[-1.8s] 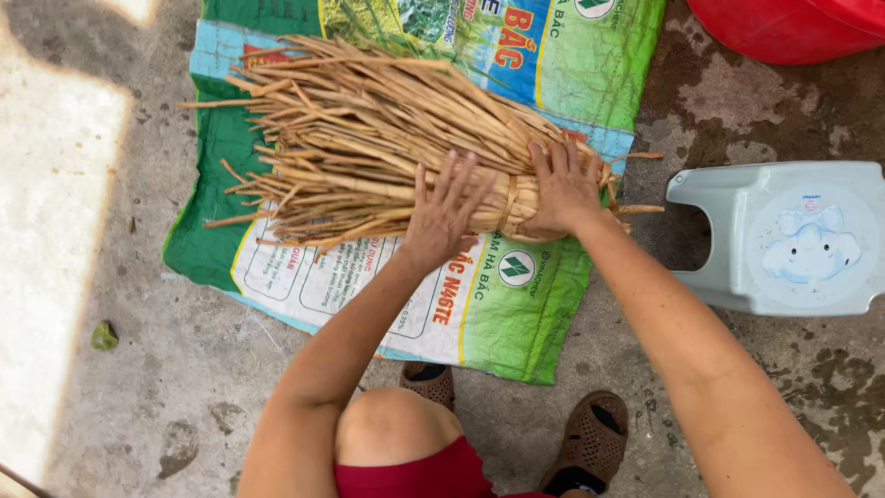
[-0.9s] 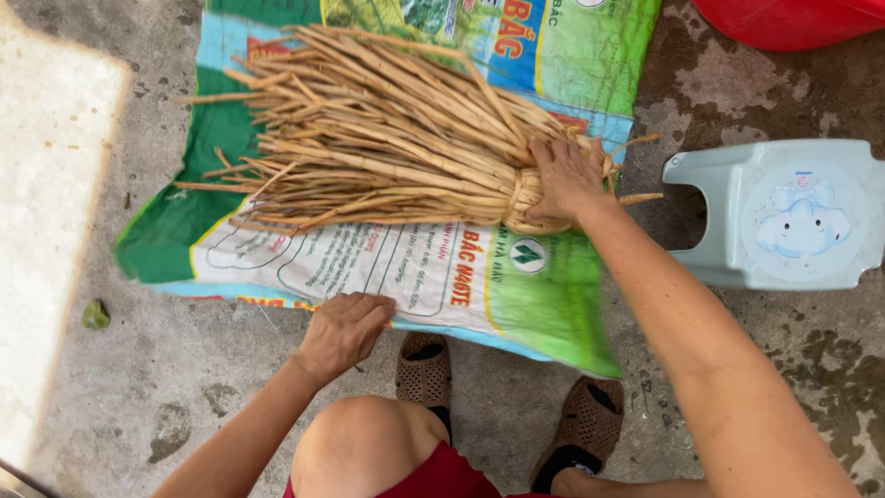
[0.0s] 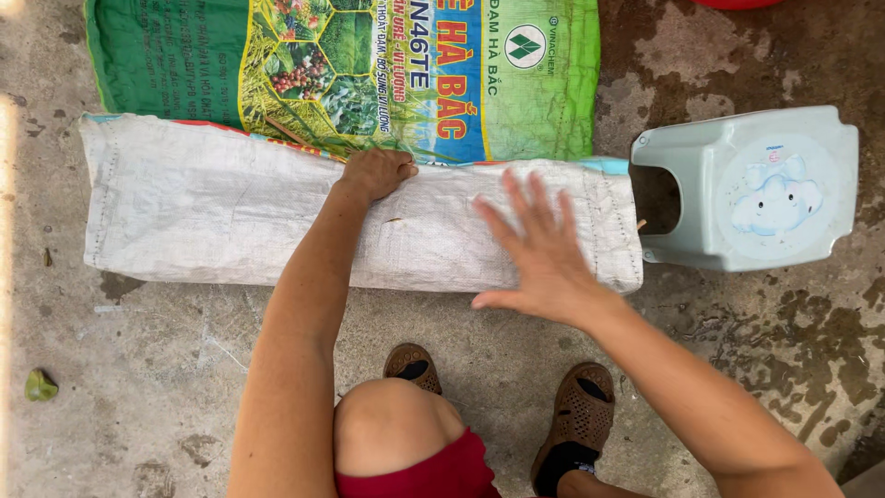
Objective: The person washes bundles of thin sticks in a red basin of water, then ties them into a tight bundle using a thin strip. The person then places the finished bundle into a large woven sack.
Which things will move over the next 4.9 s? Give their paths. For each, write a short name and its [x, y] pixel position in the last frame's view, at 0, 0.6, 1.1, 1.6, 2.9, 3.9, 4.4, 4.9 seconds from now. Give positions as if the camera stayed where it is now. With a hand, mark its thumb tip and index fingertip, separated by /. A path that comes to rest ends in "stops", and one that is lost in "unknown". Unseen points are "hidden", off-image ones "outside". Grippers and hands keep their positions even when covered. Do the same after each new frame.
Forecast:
green and white woven sack: [373, 194] [375, 199] [384, 246] [381, 216] [387, 229] [341, 139] [328, 155] [398, 207]
left hand: [415, 169]/[405, 166] [365, 219]/[343, 191] [370, 241]/[343, 242] [418, 287]/[372, 209] [414, 286]/[377, 205] [376, 127]/[345, 60] [377, 133]/[328, 74] [380, 195]/[336, 193]
right hand: [490, 290]/[502, 194] [472, 271]/[468, 204] [478, 264]/[473, 223] [462, 207]/[463, 185] [473, 219]/[461, 167] [384, 100]/outside [580, 348]/[562, 308] [614, 361]/[618, 281]

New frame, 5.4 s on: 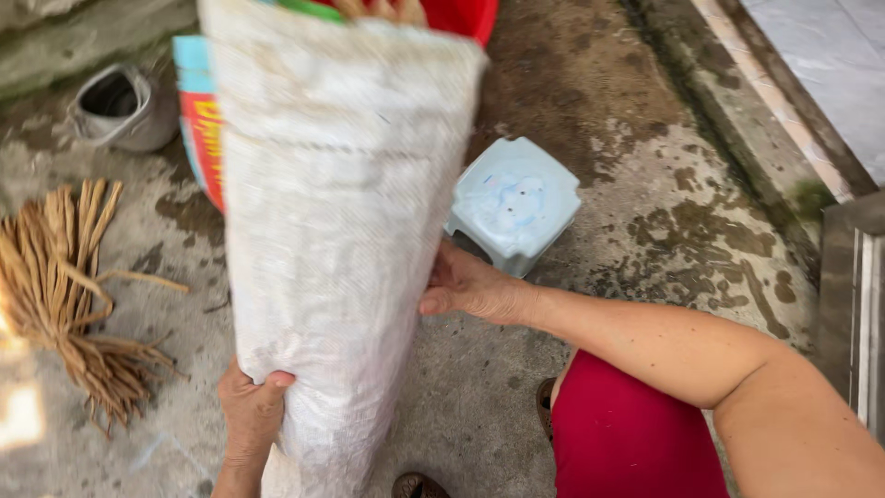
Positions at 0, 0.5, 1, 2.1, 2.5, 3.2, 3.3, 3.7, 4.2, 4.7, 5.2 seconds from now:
tied bundle of tan sticks: [380, 11] [476, 117] [576, 237] hidden hidden outside outside outside outside outside outside
green and white woven sack: [339, 242] [402, 251] [463, 332] [635, 401] [679, 285] [792, 100] [819, 62] outside outside outside outside
left hand: [292, 371]/[275, 338] [325, 333]/[292, 292] [355, 372]/[319, 322] [492, 432]/[519, 181] [585, 147]/outside outside outside outside outside outside outside
right hand: [434, 316]/[411, 234] [431, 338]/[426, 258] [554, 281]/[509, 292] outside outside outside outside outside outside outside outside

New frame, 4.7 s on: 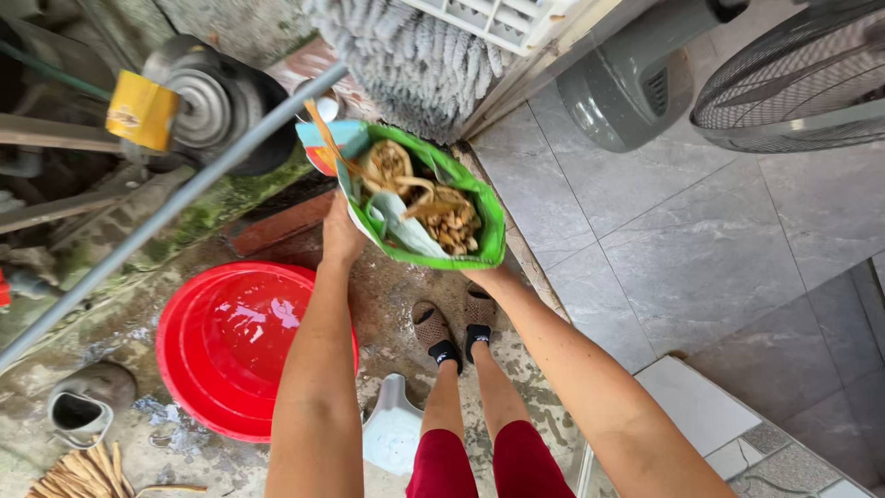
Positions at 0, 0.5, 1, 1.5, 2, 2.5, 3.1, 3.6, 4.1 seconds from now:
tied bundle of tan sticks: [422, 201] [413, 114] [436, 103] [437, 94] [435, 96] [432, 88] [423, 86] [434, 83] [434, 83]
green and white woven sack: [408, 221] [402, 173] [419, 171] [416, 162] [422, 163] [416, 158] [417, 144] [408, 151] [408, 151]
left hand: [379, 193]/[358, 157] [374, 153]/[353, 123] [378, 170]/[354, 141] [386, 168]/[349, 118] [401, 167]/[359, 114] [424, 154]/[359, 74] [419, 146]/[339, 78] [439, 304]/[414, 248] [429, 368]/[422, 372]
right hand: [451, 197]/[435, 178] [415, 200]/[421, 180] [439, 196]/[447, 160] [441, 180]/[445, 147] [447, 177]/[465, 139] [462, 162]/[499, 113] [472, 159]/[495, 98] [562, 318]/[594, 274] [607, 406]/[635, 374]

